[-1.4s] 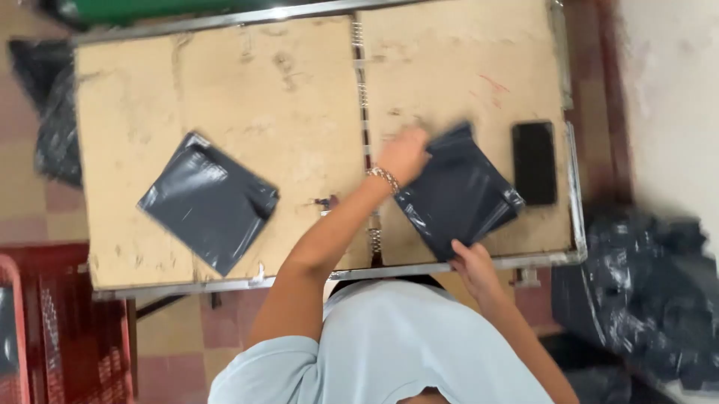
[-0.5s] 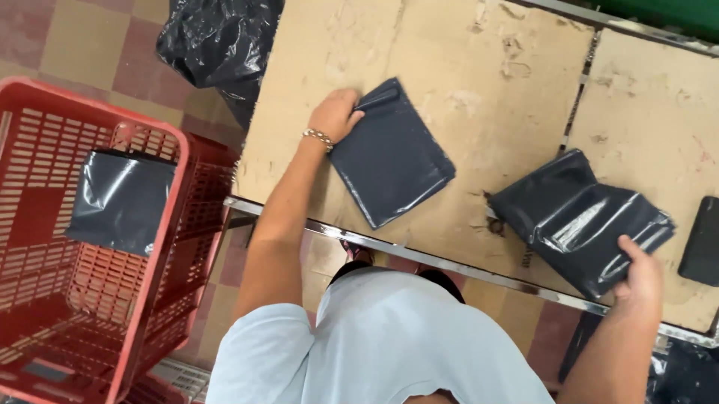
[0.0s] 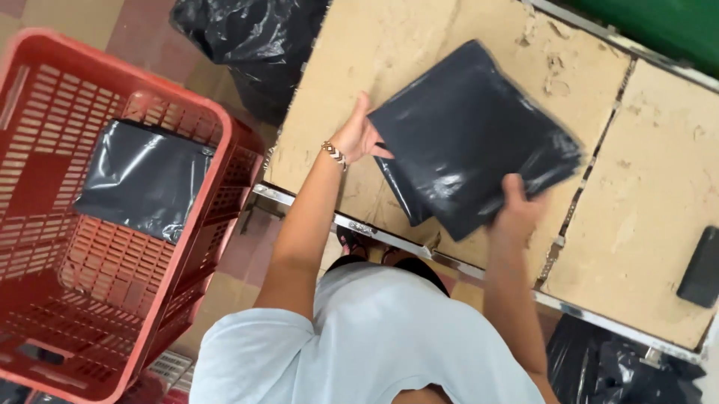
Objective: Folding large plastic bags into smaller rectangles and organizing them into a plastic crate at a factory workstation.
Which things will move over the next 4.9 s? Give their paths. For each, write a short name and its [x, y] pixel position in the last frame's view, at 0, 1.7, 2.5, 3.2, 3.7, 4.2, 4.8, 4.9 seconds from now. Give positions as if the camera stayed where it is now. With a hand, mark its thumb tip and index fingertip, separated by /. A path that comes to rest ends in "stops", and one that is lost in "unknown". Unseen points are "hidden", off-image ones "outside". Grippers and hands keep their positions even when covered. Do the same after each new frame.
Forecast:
black plastic bag bundle: [472, 137] [101, 178] [136, 174] stops
black plastic bag bundle: hidden hidden hidden outside outside outside [475, 91] [478, 80]
black plastic bag bundle: hidden hidden hidden outside outside outside [674, 135] [674, 135]
right hand: [505, 165]/[529, 165] [139, 176]/[118, 134] [381, 110]/[380, 100] [683, 82]/[660, 78] [695, 58]/[661, 72] unknown

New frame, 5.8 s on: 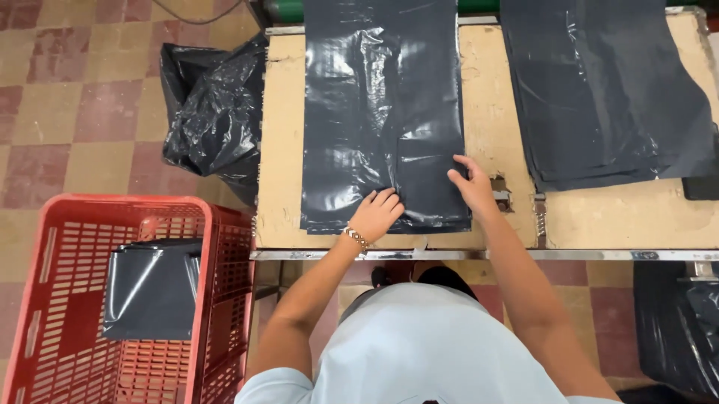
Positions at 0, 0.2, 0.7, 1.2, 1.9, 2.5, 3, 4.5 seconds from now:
black plastic bag bundle: [382, 112] [379, 110] [398, 164] [403, 117] [402, 101] [405, 123] [407, 144] [408, 166]
black plastic bag bundle: [601, 88] [601, 88] [601, 88] [601, 88] [601, 88] [601, 88] [601, 88] [575, 91]
left hand: [399, 216]/[401, 208] [397, 242]/[389, 198] [276, 337]/[293, 300] [279, 60]/[290, 74] [400, 110]/[388, 84] [303, 88]/[339, 99] [358, 174]/[341, 150] [500, 152]/[490, 127]
right hand: [448, 174]/[453, 158] [438, 170]/[436, 151] [561, 282]/[538, 251] [482, 68]/[484, 72] [436, 37]/[450, 22] [468, 119]/[465, 120] [473, 194]/[465, 158] [653, 128]/[670, 122]

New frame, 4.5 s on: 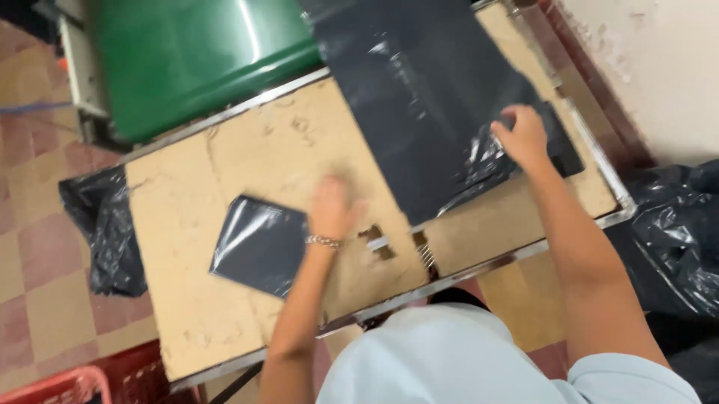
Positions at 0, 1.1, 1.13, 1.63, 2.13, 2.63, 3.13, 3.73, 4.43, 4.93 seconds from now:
black plastic bag bundle: [433, 95] [426, 74] [430, 76] [469, 178] [411, 140] [417, 136] [432, 140] [440, 180] [488, 189] [500, 187]
left hand: [358, 202]/[340, 183] [444, 196]/[433, 173] [438, 193]/[431, 176] [420, 333]/[431, 320] [337, 106]/[327, 115] [335, 132]/[329, 130] [332, 121]/[375, 126] [377, 204]/[356, 189] [444, 140]/[451, 186] [457, 164]/[449, 151]
right hand: [488, 126]/[502, 115] [511, 54]/[515, 32] [514, 53]/[514, 29] [611, 215]/[604, 213] [457, 74]/[458, 66] [439, 66]/[457, 49] [464, 84]/[472, 71] [525, 199]/[506, 183] [512, 251]/[509, 245] [525, 228]/[518, 228]

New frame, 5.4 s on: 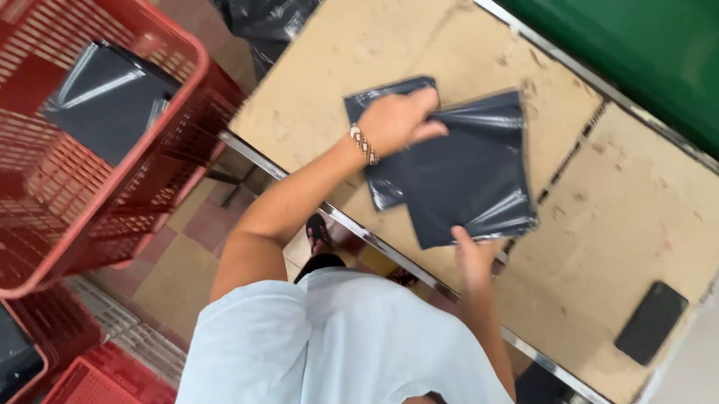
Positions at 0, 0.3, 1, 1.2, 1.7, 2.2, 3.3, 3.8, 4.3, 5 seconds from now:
black plastic bag bundle: [470, 171] [411, 151] [319, 91] [70, 72] [77, 192] [72, 177] stops
left hand: [449, 139]/[433, 120] [401, 112]/[393, 85] [252, 59]/[241, 34] outside [42, 155]/[40, 154] [16, 113]/[21, 123] [463, 153]/[450, 151] [467, 154]/[451, 153] stops
right hand: [456, 231]/[466, 226] [387, 191]/[403, 203] [350, 116]/[362, 95] [146, 105]/[150, 77] [95, 197]/[102, 198] [96, 167]/[89, 160] [522, 234]/[539, 229] [518, 234]/[534, 230] [527, 239]/[542, 233] [530, 239]/[544, 233]

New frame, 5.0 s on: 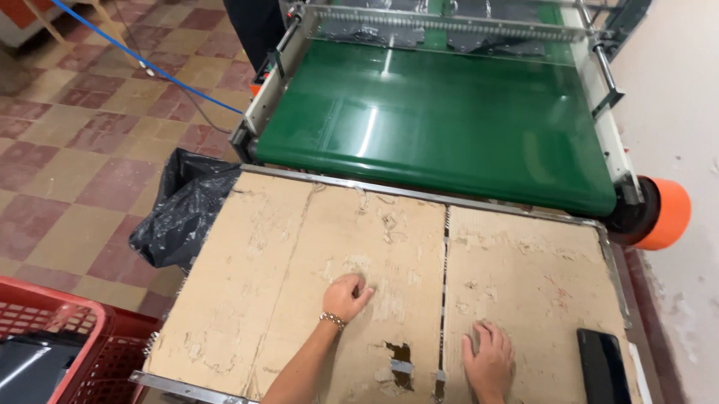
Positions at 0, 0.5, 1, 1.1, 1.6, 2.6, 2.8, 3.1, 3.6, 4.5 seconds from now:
black plastic bag bundle: [371, 22] [371, 22] [371, 22] [371, 22] [371, 22] [256, 255] [257, 266] [262, 264] [259, 260] [177, 299]
left hand: [372, 287]/[360, 292] [364, 239]/[362, 247] [348, 192]/[349, 200] [341, 188]/[346, 195] [317, 178]/[333, 183] [299, 353]/[291, 329] [329, 339]/[332, 315] [346, 340]/[340, 318] [356, 342]/[350, 333] [190, 362]/[203, 342]
right hand: [466, 339]/[475, 328] [473, 284]/[478, 277] [474, 225]/[485, 226] [475, 220]/[486, 223] [491, 188]/[477, 203] [378, 307]/[397, 290] [369, 311]/[381, 299] [367, 304]/[379, 303] [373, 305]/[383, 305] [347, 331]/[347, 308]

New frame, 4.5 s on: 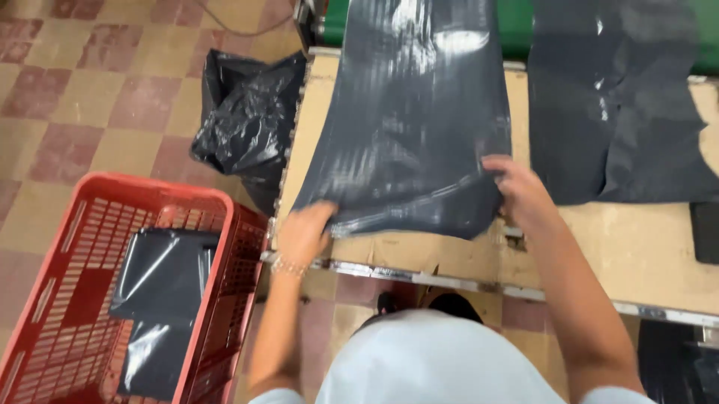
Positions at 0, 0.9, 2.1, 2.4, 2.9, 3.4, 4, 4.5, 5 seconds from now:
black plastic bag bundle: [410, 123] [431, 100] [430, 131] [423, 134] [416, 152] [437, 188] [444, 183] [440, 190] [403, 176]
black plastic bag bundle: [618, 101] [618, 101] [618, 101] [618, 101] [618, 101] [618, 101] [618, 101] [618, 101] [658, 99]
left hand: [326, 232]/[336, 214] [355, 100]/[342, 105] [340, 119]/[339, 124] [382, 140]/[375, 117] [369, 215]/[363, 194] [382, 156]/[389, 177] [426, 151]/[428, 140] [425, 150]/[403, 137] [453, 139]/[436, 130]
right hand: [497, 184]/[487, 166] [476, 90]/[486, 96] [482, 171]/[480, 171] [451, 180]/[455, 145] [426, 182]/[439, 148] [446, 239]/[446, 244] [475, 183]/[493, 159] [474, 188]/[482, 191] [614, 172]/[618, 170]

